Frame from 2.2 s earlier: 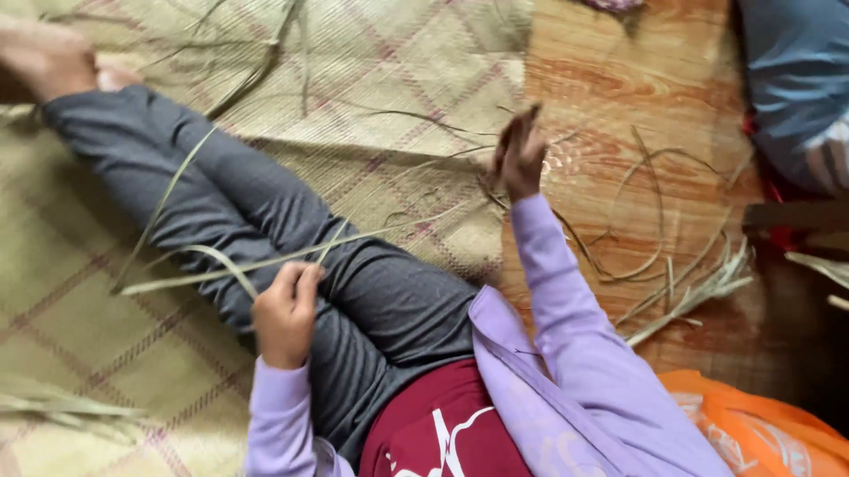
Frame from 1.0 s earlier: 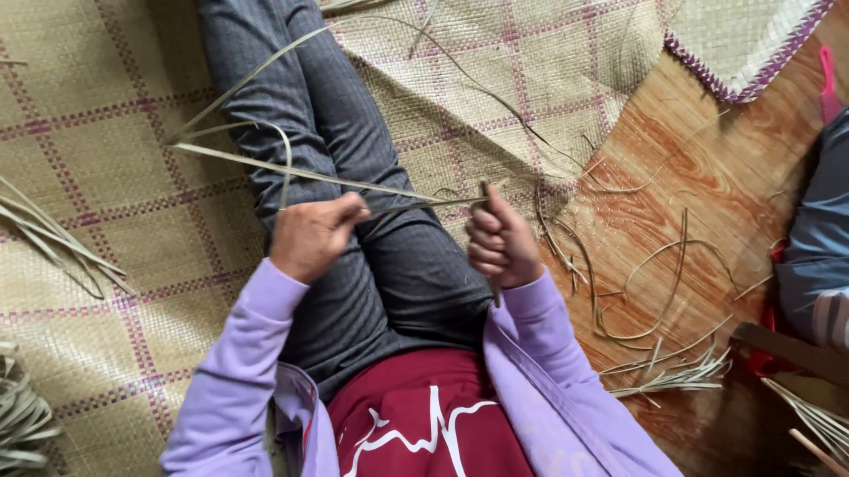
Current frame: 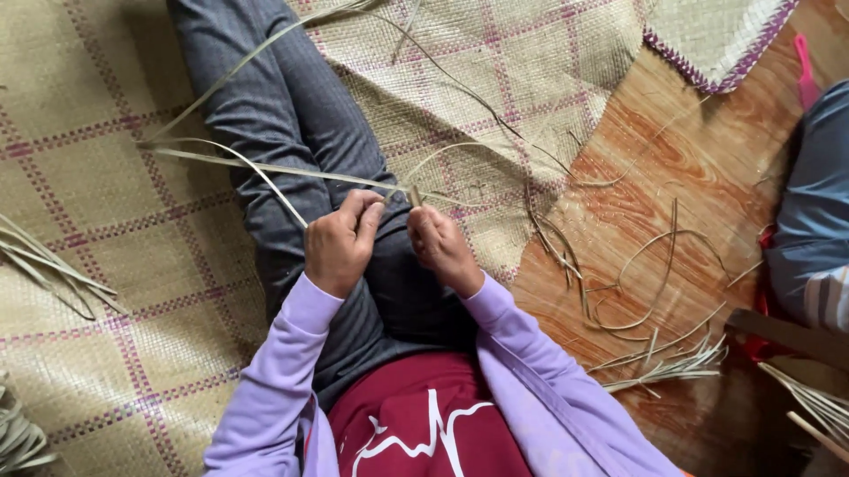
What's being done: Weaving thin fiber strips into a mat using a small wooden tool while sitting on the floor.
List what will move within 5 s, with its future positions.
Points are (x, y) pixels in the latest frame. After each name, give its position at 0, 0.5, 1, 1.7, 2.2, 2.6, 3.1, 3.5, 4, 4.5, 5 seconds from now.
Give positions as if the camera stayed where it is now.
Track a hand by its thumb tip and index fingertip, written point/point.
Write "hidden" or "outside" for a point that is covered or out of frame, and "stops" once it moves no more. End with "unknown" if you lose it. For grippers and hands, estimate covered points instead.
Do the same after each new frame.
small flat wooden stick tool: (417, 207) (463, 229) (474, 231) (459, 220) (508, 256) (529, 270) (499, 282) (542, 244) (588, 189) (490, 261) (557, 193)
long thin pale fiber strip: (285, 201) (255, 189) (307, 235) (271, 241) (272, 259) (312, 284) (314, 275) (324, 273) (313, 271) (323, 266) (309, 235)
left hand: (381, 212)/(381, 208) (334, 205)/(340, 208) (241, 139)/(230, 134) (416, 234)/(415, 239) (444, 239)/(435, 242) (494, 295)/(481, 292) (486, 303)/(474, 303) (477, 325)/(472, 330) (448, 331)/(445, 334) (475, 265)/(466, 266) (464, 325)/(464, 327)
right hand: (419, 206)/(412, 234) (473, 186)/(473, 233) (480, 190)/(481, 231) (465, 205)/(472, 247) (505, 235)/(475, 244) (518, 261)/(503, 274) (486, 251)/(504, 270) (527, 211)/(542, 236) (591, 154)/(598, 175) (479, 232)/(490, 246) (552, 160)/(561, 182)

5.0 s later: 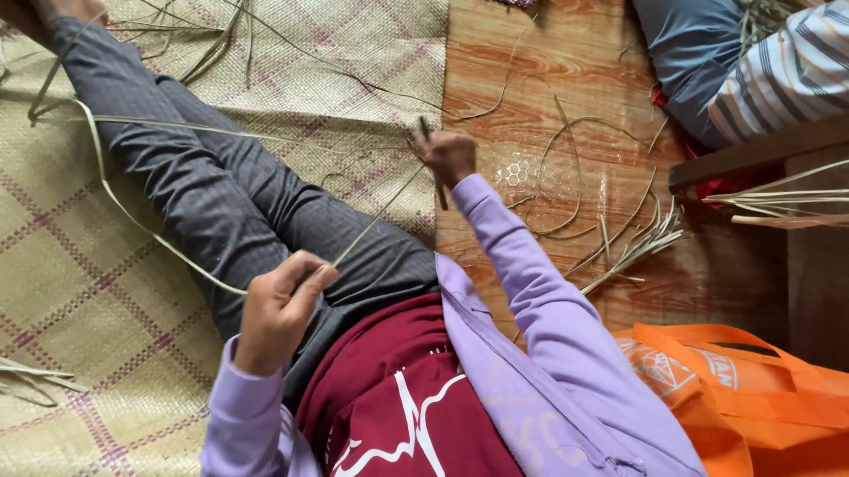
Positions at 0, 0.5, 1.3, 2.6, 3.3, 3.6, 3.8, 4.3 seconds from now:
small flat wooden stick tool: (434, 163) (367, 197) (380, 216) (396, 203) (345, 218) (375, 222) (411, 211) (394, 199)
long thin pale fiber strip: (192, 265) (180, 280) (182, 280) (176, 283) (179, 280) (170, 292) (176, 290) (77, 293)
left hand: (334, 271)/(339, 275) (320, 205)/(330, 209) (333, 222)/(329, 233) (288, 223)/(286, 232) (332, 217)/(332, 223) (309, 223)/(308, 231) (274, 232)/(279, 232) (257, 200)/(252, 181)
right hand: (411, 138)/(433, 154) (371, 193)/(364, 188) (372, 189)/(375, 218) (387, 162)/(397, 196) (343, 200)/(353, 226) (360, 183)/(370, 217) (403, 165)/(407, 200) (390, 171)/(399, 205)

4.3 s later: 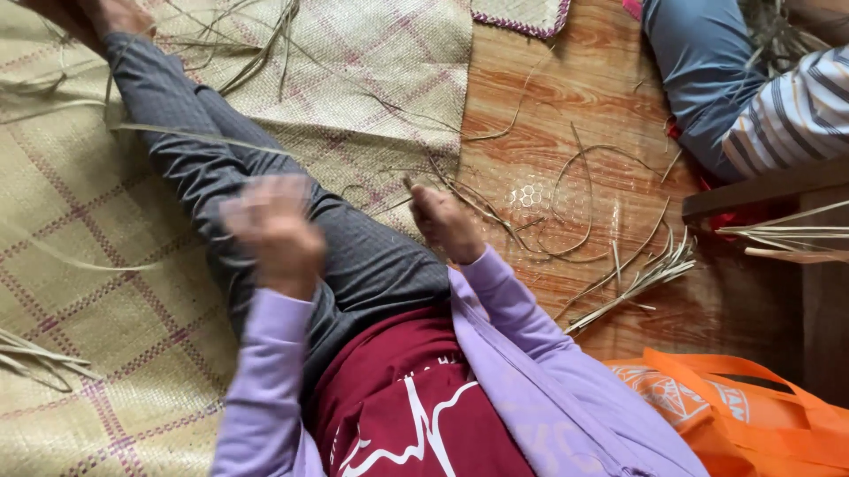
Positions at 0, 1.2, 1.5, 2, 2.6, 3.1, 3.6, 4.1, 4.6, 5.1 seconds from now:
small flat wooden stick tool: (422, 209) (413, 222) (413, 225) (412, 204) (376, 213) (401, 211) (388, 222) (387, 231) (420, 217) (426, 213)
long thin pale fiber strip: (133, 268) (212, 310) (298, 293) (331, 289) (341, 200) (221, 333) (227, 337) (212, 331) (203, 341) (201, 336)
left hand: (297, 199)/(294, 182) (386, 213)/(390, 224) (388, 219)/(388, 222) (377, 216)/(383, 212) (335, 178)/(335, 174) (373, 202)/(369, 199) (362, 186)/(365, 184) (342, 159)/(348, 162) (389, 201)/(395, 206) (405, 214)/(402, 222)
right hand: (421, 183)/(426, 216) (387, 208)/(387, 205) (392, 207)/(398, 209) (393, 208)/(387, 210) (363, 227)/(359, 228) (381, 215)/(382, 223) (372, 226)/(373, 233) (368, 233)/(373, 243) (398, 195)/(395, 197) (408, 193)/(401, 189)

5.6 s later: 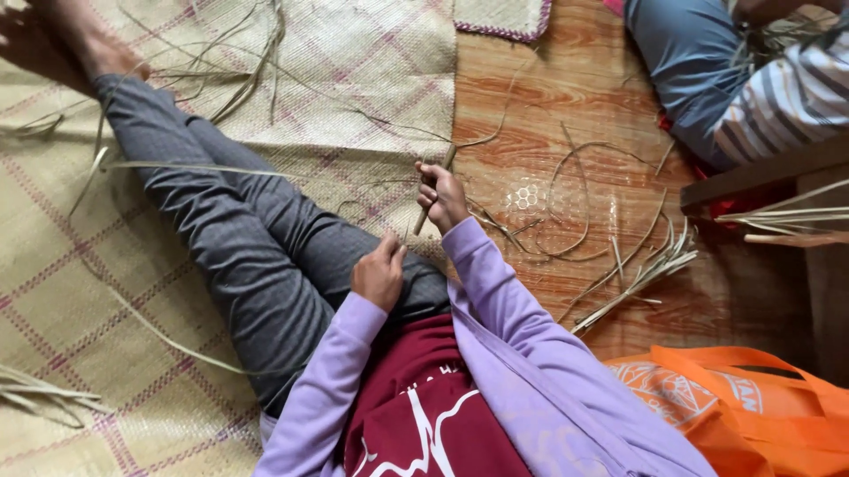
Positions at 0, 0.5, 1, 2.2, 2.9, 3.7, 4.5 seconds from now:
small flat wooden stick tool: (434, 191) (396, 210) (389, 224) (384, 212) (382, 212) (376, 217) (395, 203)
long thin pale fiber strip: (212, 360) (357, 216) (360, 211) (206, 354) (213, 344) stops
left hand: (403, 249)/(398, 253) (358, 220)/(360, 229) (362, 226)/(363, 227) (364, 219)/(364, 217) (367, 218)/(363, 219) (363, 213)/(365, 215) (383, 211)/(382, 217)
right hand: (422, 167)/(415, 162) (371, 210)/(371, 210) (368, 213)/(361, 213) (368, 223)/(369, 226) (366, 224)/(368, 229) (362, 229)/(364, 233) (376, 212)/(381, 216)

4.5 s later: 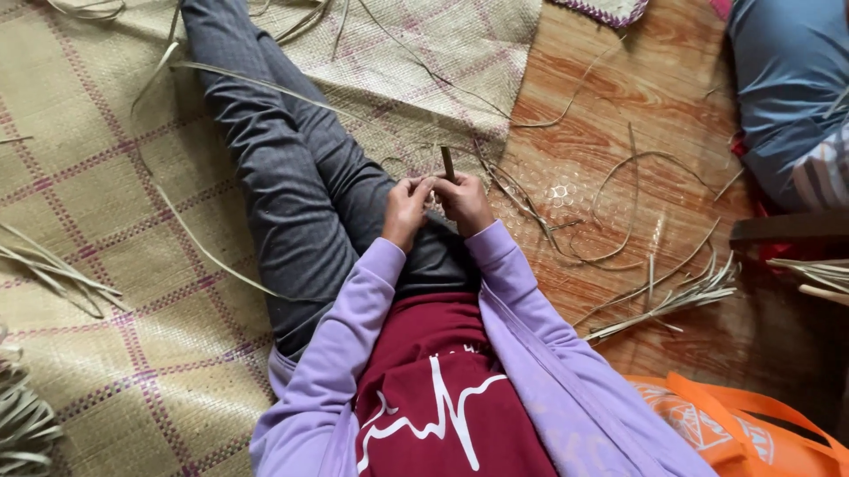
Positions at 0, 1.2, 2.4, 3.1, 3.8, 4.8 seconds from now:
small flat wooden stick tool: (450, 175) (463, 188) (447, 194) (470, 179) (445, 187) (496, 159)
long thin pale fiber strip: (239, 276) (241, 280) (231, 290) stops
left hand: (431, 179)/(428, 184) (438, 202)/(435, 208) (421, 195)/(421, 198) (434, 214)/(428, 219) (419, 191)/(420, 195) (432, 224)/(430, 228)
right hand: (428, 179)/(431, 184) (453, 158)/(447, 155) (427, 188)/(435, 198) (455, 157)/(454, 155) (427, 181)/(432, 191) (484, 139)/(478, 137)

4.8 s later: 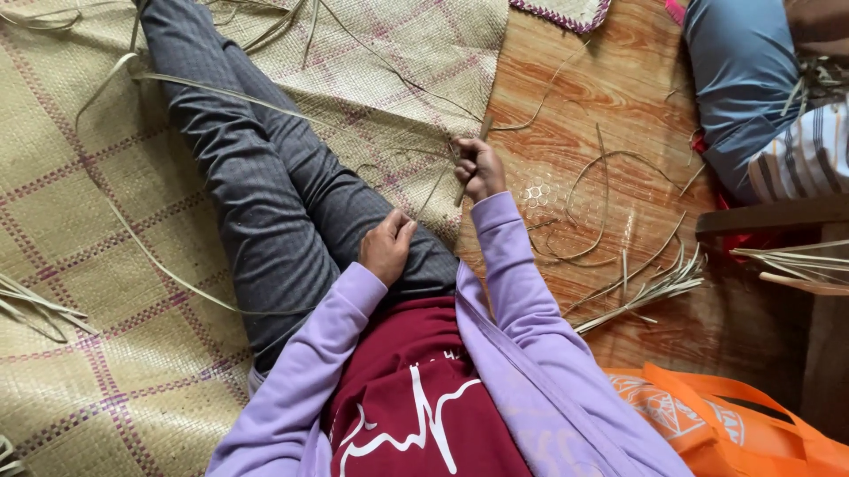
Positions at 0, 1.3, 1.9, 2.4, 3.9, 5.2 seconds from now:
small flat wooden stick tool: (472, 159) (459, 194) (390, 212) (447, 176) (397, 205) (438, 210)
long thin pale fiber strip: (206, 295) (224, 302) (246, 292) (233, 275) (210, 341) (193, 353)
left hand: (414, 224)/(411, 228) (344, 228)/(338, 229) (379, 213)/(372, 219) (322, 234)/(318, 233) (368, 183)/(370, 182) (408, 210)/(406, 206)
right hand: (460, 140)/(454, 138) (451, 164)/(455, 186) (393, 202)/(399, 224) (445, 171)/(445, 193) (380, 211)/(380, 221) (408, 215)/(403, 218)

